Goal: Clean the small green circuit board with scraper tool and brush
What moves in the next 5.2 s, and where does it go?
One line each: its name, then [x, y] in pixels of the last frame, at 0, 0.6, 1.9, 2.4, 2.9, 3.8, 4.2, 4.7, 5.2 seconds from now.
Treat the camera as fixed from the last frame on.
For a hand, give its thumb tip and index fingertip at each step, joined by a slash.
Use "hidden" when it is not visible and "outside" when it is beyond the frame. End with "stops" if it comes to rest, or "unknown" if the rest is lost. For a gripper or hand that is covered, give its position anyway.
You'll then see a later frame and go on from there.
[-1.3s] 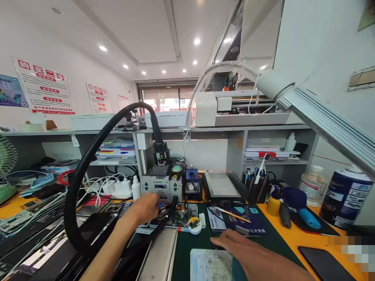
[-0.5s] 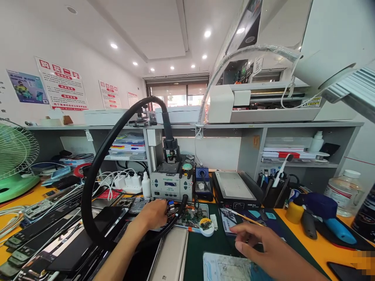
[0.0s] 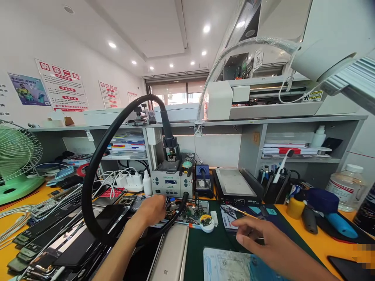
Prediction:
small green circuit board: hidden hidden [173, 198] [236, 251] [236, 255] [233, 268] [234, 267] [232, 266] [232, 264]
gold-handled scraper knife: [244, 213] [244, 213] [244, 213] [244, 213] [244, 213] [244, 213] [244, 213] [253, 217] [260, 214]
left hand: [167, 210]/[163, 209] [167, 211]/[161, 211] [173, 198]/[173, 198] [243, 254]/[231, 251] [233, 258]/[232, 264] [218, 262]/[222, 268] [217, 266]/[221, 267] [220, 270]/[222, 269] [221, 265]/[223, 268]
right hand: [236, 231]/[229, 226] [238, 230]/[232, 225] [238, 228]/[233, 225] [238, 263]/[241, 256] [245, 268]/[249, 267] [273, 194]/[274, 197] [257, 213]/[261, 215] [257, 215]/[261, 219] [262, 197]/[262, 202]

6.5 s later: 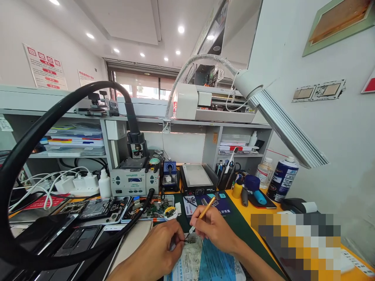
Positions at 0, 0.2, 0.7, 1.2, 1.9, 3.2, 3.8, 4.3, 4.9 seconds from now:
small green circuit board: [189, 240] [189, 240] [189, 238] [189, 234] [189, 234] [187, 233] [187, 229] [187, 233] [186, 233]
left hand: [180, 243]/[182, 247] [179, 244]/[182, 247] [180, 242]/[181, 245] [180, 235]/[182, 240] [181, 236]/[182, 242] [183, 233]/[182, 242] [184, 229]/[182, 237] stops

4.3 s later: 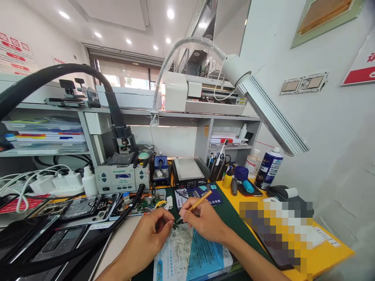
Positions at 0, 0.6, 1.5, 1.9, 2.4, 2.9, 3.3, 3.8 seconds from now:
left hand: [175, 219]/[173, 228] [173, 219]/[173, 227] [173, 220]/[174, 227] [172, 220]/[174, 227] [172, 220]/[173, 226] [172, 220]/[173, 227] [170, 219]/[174, 224] [172, 233]/[172, 229]

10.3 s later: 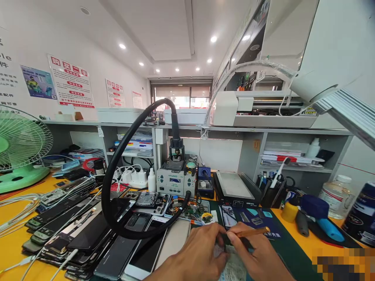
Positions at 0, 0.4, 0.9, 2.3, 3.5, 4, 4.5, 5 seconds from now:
small green circuit board: [226, 239] [226, 239] [226, 240] [224, 246] stops
left hand: [225, 260]/[226, 243] [225, 261]/[225, 244] [226, 260]/[226, 242] [224, 251]/[226, 237] stops
right hand: [229, 235]/[227, 246] [230, 234]/[226, 240] [230, 233]/[229, 246] [259, 228]/[241, 209] unknown

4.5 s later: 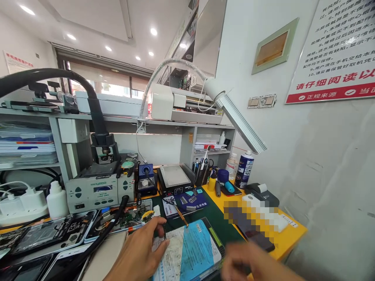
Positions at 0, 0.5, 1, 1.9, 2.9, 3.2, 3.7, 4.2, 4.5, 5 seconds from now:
gold-handled scraper knife: [181, 215] [181, 215] [181, 215] [183, 196] [187, 191] [190, 202] [192, 213] [191, 216] stops
thin metal tweezers: hidden [182, 217] [174, 220] [174, 220] [174, 220] [174, 220] hidden hidden hidden hidden
left hand: [166, 237]/[166, 226] [165, 239]/[166, 225] [164, 240]/[166, 225] [168, 237]/[166, 223] [164, 243]/[165, 226] [163, 245]/[166, 227] [164, 247]/[166, 230] [164, 246]/[165, 231] [163, 248]/[164, 234] [162, 248]/[165, 229]
right hand: [216, 251]/[215, 246] [191, 215]/[194, 214] [188, 214]/[182, 208] [178, 200]/[181, 207] [180, 193]/[183, 202] [175, 203]/[181, 212] [173, 217]/[175, 231] [171, 219]/[173, 233] [170, 220]/[170, 233] [170, 221]/[166, 231]

